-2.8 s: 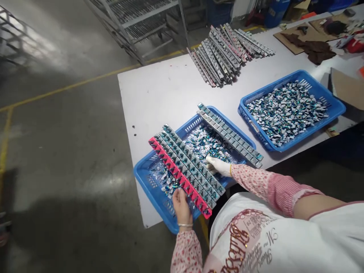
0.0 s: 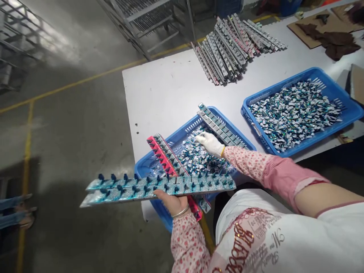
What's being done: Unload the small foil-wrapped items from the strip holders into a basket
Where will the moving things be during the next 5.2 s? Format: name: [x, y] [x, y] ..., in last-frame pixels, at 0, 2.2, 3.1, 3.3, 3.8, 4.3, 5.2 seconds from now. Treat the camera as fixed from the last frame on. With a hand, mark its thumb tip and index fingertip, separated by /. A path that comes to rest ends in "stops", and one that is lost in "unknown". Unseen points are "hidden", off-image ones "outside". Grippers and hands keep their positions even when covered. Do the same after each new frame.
pair of teal-stained grey strip holders: [165, 187] hidden [152, 205] [146, 204] [154, 192] [168, 186] [179, 183]
right hand: [193, 145]/[196, 146] [201, 170]/[204, 167] [206, 158]/[207, 164] [206, 159]/[210, 159] [216, 166]/[216, 169] [189, 192]/[194, 188] [183, 187]/[189, 181]

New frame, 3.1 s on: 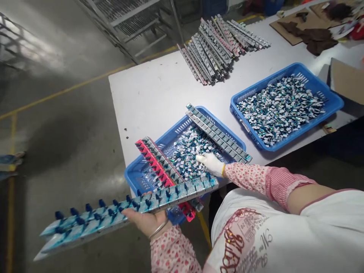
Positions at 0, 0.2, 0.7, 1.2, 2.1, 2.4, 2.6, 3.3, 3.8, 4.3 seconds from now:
pair of teal-stained grey strip holders: [139, 208] [132, 209] [141, 199] [156, 190] [168, 186] [168, 188] [169, 189] [176, 189] [178, 185] [183, 186]
left hand: [123, 208]/[139, 190] [119, 208]/[133, 191] [119, 200]/[137, 183] [148, 187]/[157, 183] [157, 192]/[166, 179] unknown
right hand: [195, 157]/[197, 164] [196, 159]/[201, 158] [204, 164]/[205, 167] [177, 192]/[184, 188] [171, 187]/[178, 181] [171, 185]/[176, 184] [172, 185]/[173, 181] [173, 166]/[178, 164] [169, 168]/[171, 174] [177, 154]/[182, 155]

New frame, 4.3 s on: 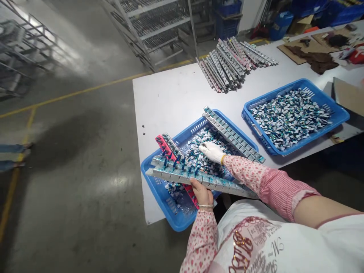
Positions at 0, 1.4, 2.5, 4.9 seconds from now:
pair of teal-stained grey strip holders: [200, 179] [199, 173] [200, 169] [190, 159]
left hand: [189, 178]/[197, 169] [201, 172]/[199, 167] [201, 168]/[201, 163] [173, 160]/[174, 156]
right hand: [197, 147]/[200, 150] [177, 145]/[179, 149] [188, 133]/[192, 137] [212, 182]/[208, 157]

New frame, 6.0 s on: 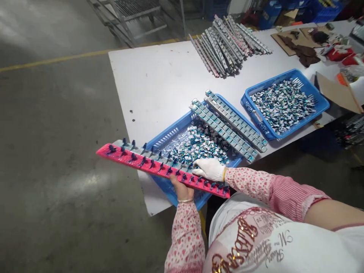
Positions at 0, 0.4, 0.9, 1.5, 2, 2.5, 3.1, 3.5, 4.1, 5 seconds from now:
pink and grey strip holder pair: [168, 168] [125, 214] [139, 231] [139, 258] [140, 257] [142, 248] [143, 240] [126, 256] [138, 251] [158, 216]
left hand: [171, 173]/[182, 163] [142, 221]/[155, 196] [145, 233]/[156, 209] [134, 263]/[141, 232] [129, 265]/[136, 239] unknown
right hand: [192, 171]/[196, 167] [178, 192]/[180, 188] [192, 203]/[194, 193] [184, 166]/[184, 167] [196, 211]/[200, 202] [186, 184]/[190, 188] [192, 218]/[197, 207] [186, 175]/[189, 178] unknown

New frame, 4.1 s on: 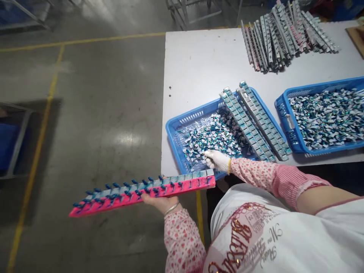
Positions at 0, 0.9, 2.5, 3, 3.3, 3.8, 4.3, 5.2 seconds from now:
pink and grey strip holder pair: [148, 191] [168, 174] [179, 180] [184, 181] [185, 181] [184, 181] [187, 180] [189, 180]
left hand: [141, 192]/[147, 177] [169, 171]/[173, 166] [149, 187]/[160, 170] [152, 187]/[163, 170] [157, 182]/[164, 170] [155, 183]/[164, 169] [156, 184]/[163, 170] [159, 183]/[168, 169]

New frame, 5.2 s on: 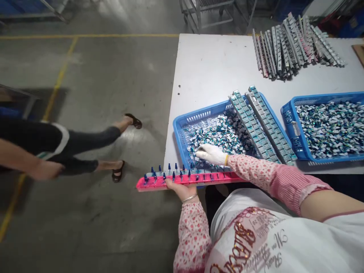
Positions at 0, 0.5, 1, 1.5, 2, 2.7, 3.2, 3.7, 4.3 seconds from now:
pink and grey strip holder pair: [193, 178] [194, 179] [196, 178] [194, 176] [201, 176] [201, 174] [203, 170] [204, 177] [202, 175]
left hand: [165, 179]/[173, 165] [169, 179]/[183, 168] [173, 174]/[181, 165] [169, 174]/[183, 163] [172, 180]/[185, 163] [182, 172]/[191, 165] [186, 168]/[191, 160] [177, 180]/[188, 166] [179, 180]/[189, 163]
right hand: [196, 153]/[199, 155] [195, 144]/[197, 151] [186, 178]/[189, 167] [184, 172]/[183, 170] [193, 152]/[198, 152] [172, 161]/[176, 159] [173, 160]/[177, 157] [192, 153]/[197, 153] [173, 147]/[178, 153]

